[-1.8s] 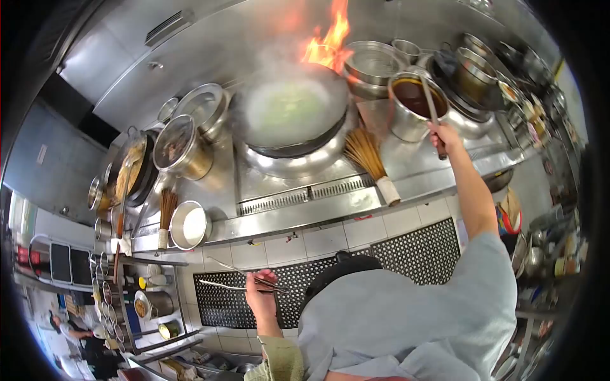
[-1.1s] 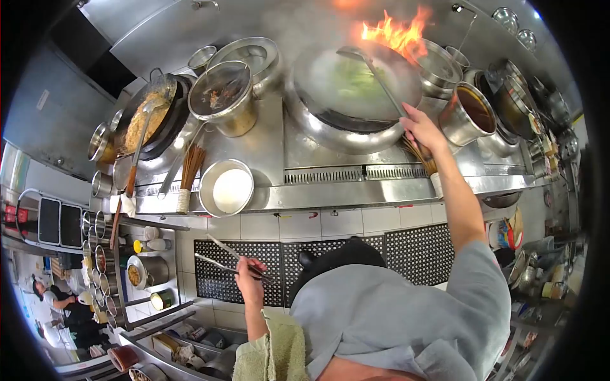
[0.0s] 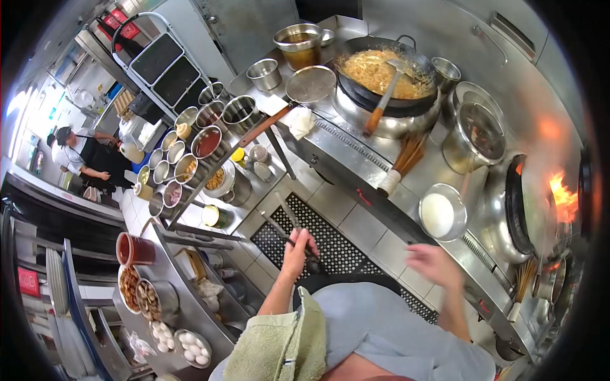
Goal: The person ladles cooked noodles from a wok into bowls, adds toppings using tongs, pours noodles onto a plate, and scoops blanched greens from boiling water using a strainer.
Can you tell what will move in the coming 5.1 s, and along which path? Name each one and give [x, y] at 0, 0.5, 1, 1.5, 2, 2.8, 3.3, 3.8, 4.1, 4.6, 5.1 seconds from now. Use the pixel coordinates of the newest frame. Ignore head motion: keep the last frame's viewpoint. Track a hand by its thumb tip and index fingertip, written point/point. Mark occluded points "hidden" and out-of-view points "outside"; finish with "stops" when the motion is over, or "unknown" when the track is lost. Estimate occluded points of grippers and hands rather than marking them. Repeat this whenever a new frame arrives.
metal tongs: [291, 231] [211, 278] outside outside outside [189, 294] [227, 137] [276, 83] [253, 65] [260, 69] [257, 75]
steel ladle with orange-brown wooden handle: [387, 95] [387, 95] [387, 95] [387, 95] [387, 95] [387, 95] [389, 95] [416, 85] [398, 86] [391, 86] [406, 70]
small square white bowl: hidden hidden hidden hidden hidden [220, 268] [263, 123] [300, 65] [291, 62] [285, 63] [282, 72]
left hand: [305, 231]/[308, 238] [232, 282]/[229, 288] outside outside outside [217, 294]/[209, 283] [240, 130]/[235, 125] [278, 68]/[277, 60] [272, 64]/[268, 63] [270, 71]/[275, 68] [266, 80]/[271, 78]
right hand: [421, 259]/[418, 250] [277, 237]/[271, 225] [250, 346]/[242, 345] unknown

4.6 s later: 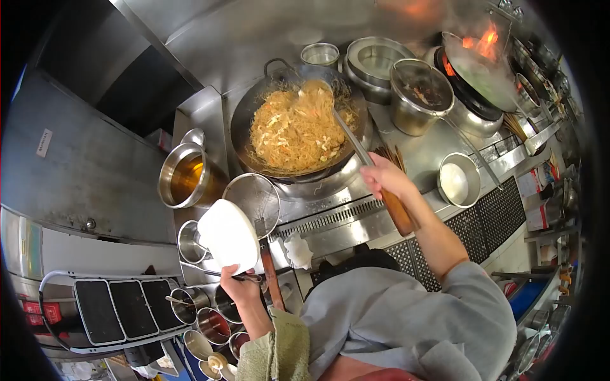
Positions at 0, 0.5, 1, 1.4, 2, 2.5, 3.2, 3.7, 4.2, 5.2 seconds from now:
metal tongs: [221, 272] [222, 277] [228, 282] [239, 280] [223, 267] [228, 260] [268, 142] [272, 152] stops
steel ladle with orange-brown wooden handle: [357, 148] [335, 109] [353, 101] [356, 132] [345, 119] [353, 140] [382, 143] [390, 136] [370, 164] [385, 144]
small square white bowl: [229, 236] [234, 245] [239, 250] [253, 249] [246, 243] [250, 229] [300, 119] [301, 125] [297, 126] [303, 125]
left hand: [233, 265]/[228, 253] [238, 273]/[234, 261] [243, 279]/[241, 267] [255, 278]/[250, 263] [241, 269]/[240, 254] [240, 256]/[240, 243] [290, 136]/[290, 127] [294, 144]/[292, 134] [290, 142]/[288, 132] [293, 148]/[297, 137]
right hand: [363, 168]/[358, 161] [347, 131]/[343, 119] [374, 125]/[366, 108] [372, 137]/[361, 139] [370, 152]/[356, 139] [371, 154]/[366, 151] [425, 174]/[399, 158] [437, 169]/[406, 153] [405, 225]/[393, 187] [423, 204]/[405, 174]

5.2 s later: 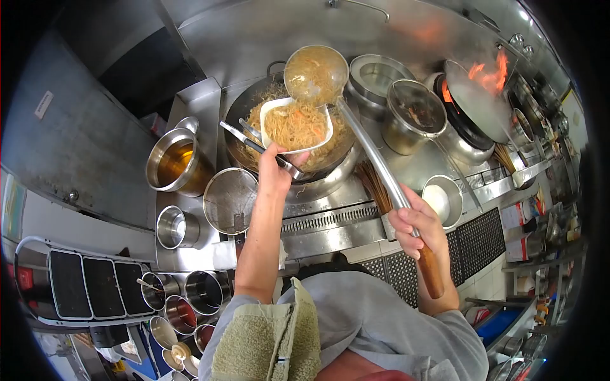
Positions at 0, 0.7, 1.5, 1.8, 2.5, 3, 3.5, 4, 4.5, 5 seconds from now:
metal tongs: [261, 148] [231, 225] [350, 380] outside [369, 368] [363, 372] [335, 374] outside outside [180, 236]
steel ladle with orange-brown wooden handle: [372, 152] [351, 137] [353, 132] stops
small square white bowl: [296, 125] [263, 195] [368, 375] outside outside stops
left hand: [283, 146]/[289, 137] [255, 230]/[254, 205] [371, 373]/[353, 368] outside/[365, 375] [369, 363]/[371, 360] [369, 364]/[369, 365] [347, 368]/[345, 368] outside outside [312, 380]/[300, 378]
right hand: [401, 212]/[387, 183] [361, 172]/[356, 149] [365, 347]/[362, 348] [361, 362]/[361, 363] outside outside [356, 338]/[347, 334] [317, 363]/[313, 362] outside [195, 235]/[194, 224]

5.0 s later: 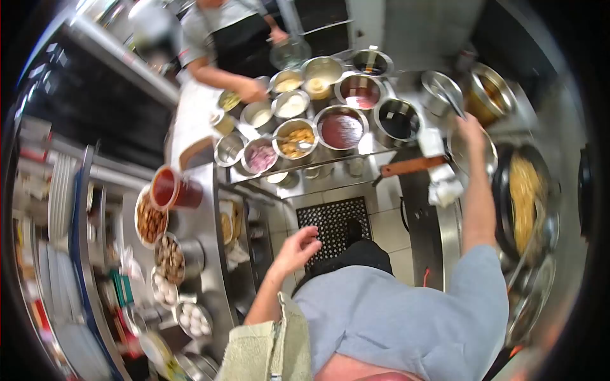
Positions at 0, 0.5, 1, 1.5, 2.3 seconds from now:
left hand: [316, 245]/[314, 230] [188, 238]/[192, 237] [169, 277]/[169, 280] [169, 270]/[168, 269] [139, 263]/[133, 256]
right hand: [457, 117]/[462, 115] [462, 106]/[471, 98] [401, 170]/[405, 157] [362, 178]/[364, 163] [390, 273]/[389, 268]

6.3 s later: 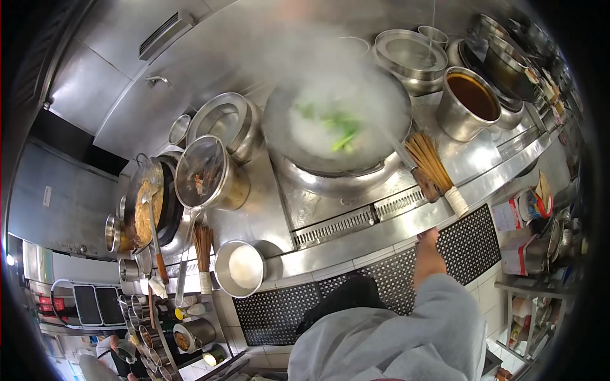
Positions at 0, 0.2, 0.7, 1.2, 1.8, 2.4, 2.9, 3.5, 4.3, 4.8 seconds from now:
steel ladle with orange-brown wooden handle: [153, 233] [153, 233] [153, 233] [153, 233] [123, 224] [128, 212] [118, 239] [84, 249] [103, 248] [109, 228]
large round white bowl: hidden hidden [165, 377] [139, 318] [110, 272] [110, 264] [120, 275] [117, 232] [117, 216] [119, 230]

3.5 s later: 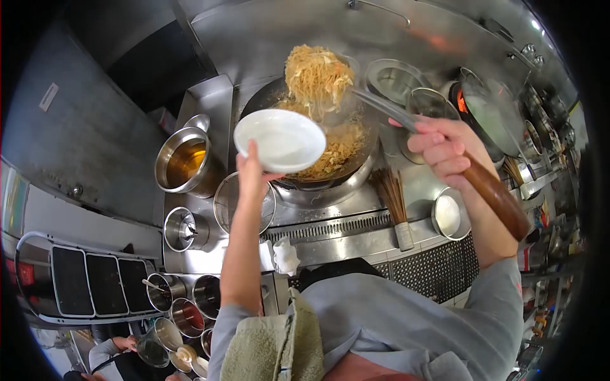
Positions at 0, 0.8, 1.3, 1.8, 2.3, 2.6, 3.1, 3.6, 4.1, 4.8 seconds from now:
steel ladle with orange-brown wooden handle: [400, 116] [384, 142] [396, 114] [341, 162] [384, 122] [412, 102] [389, 145] [369, 140] [381, 114] [355, 154]
large round white bowl: [279, 141] [317, 110] [283, 139] [213, 219] [248, 171] [298, 127] [313, 117] [309, 124] [281, 141] [231, 201]
left hand: [252, 141]/[257, 142] [282, 123]/[289, 116] [249, 155]/[257, 149] [186, 250]/[191, 239] [214, 192]/[220, 182] [262, 138]/[268, 131] [275, 124]/[281, 118] [267, 139]/[276, 129] [243, 166]/[251, 155] [200, 231]/[204, 218]
right hand: [423, 125]/[402, 122] [401, 196]/[404, 152] [408, 128]/[396, 115] [357, 167]/[361, 171] [406, 130]/[395, 132] [449, 122]/[423, 112] [410, 204]/[408, 161] [399, 200]/[399, 153] [397, 132]/[383, 121] [376, 161]/[358, 161]

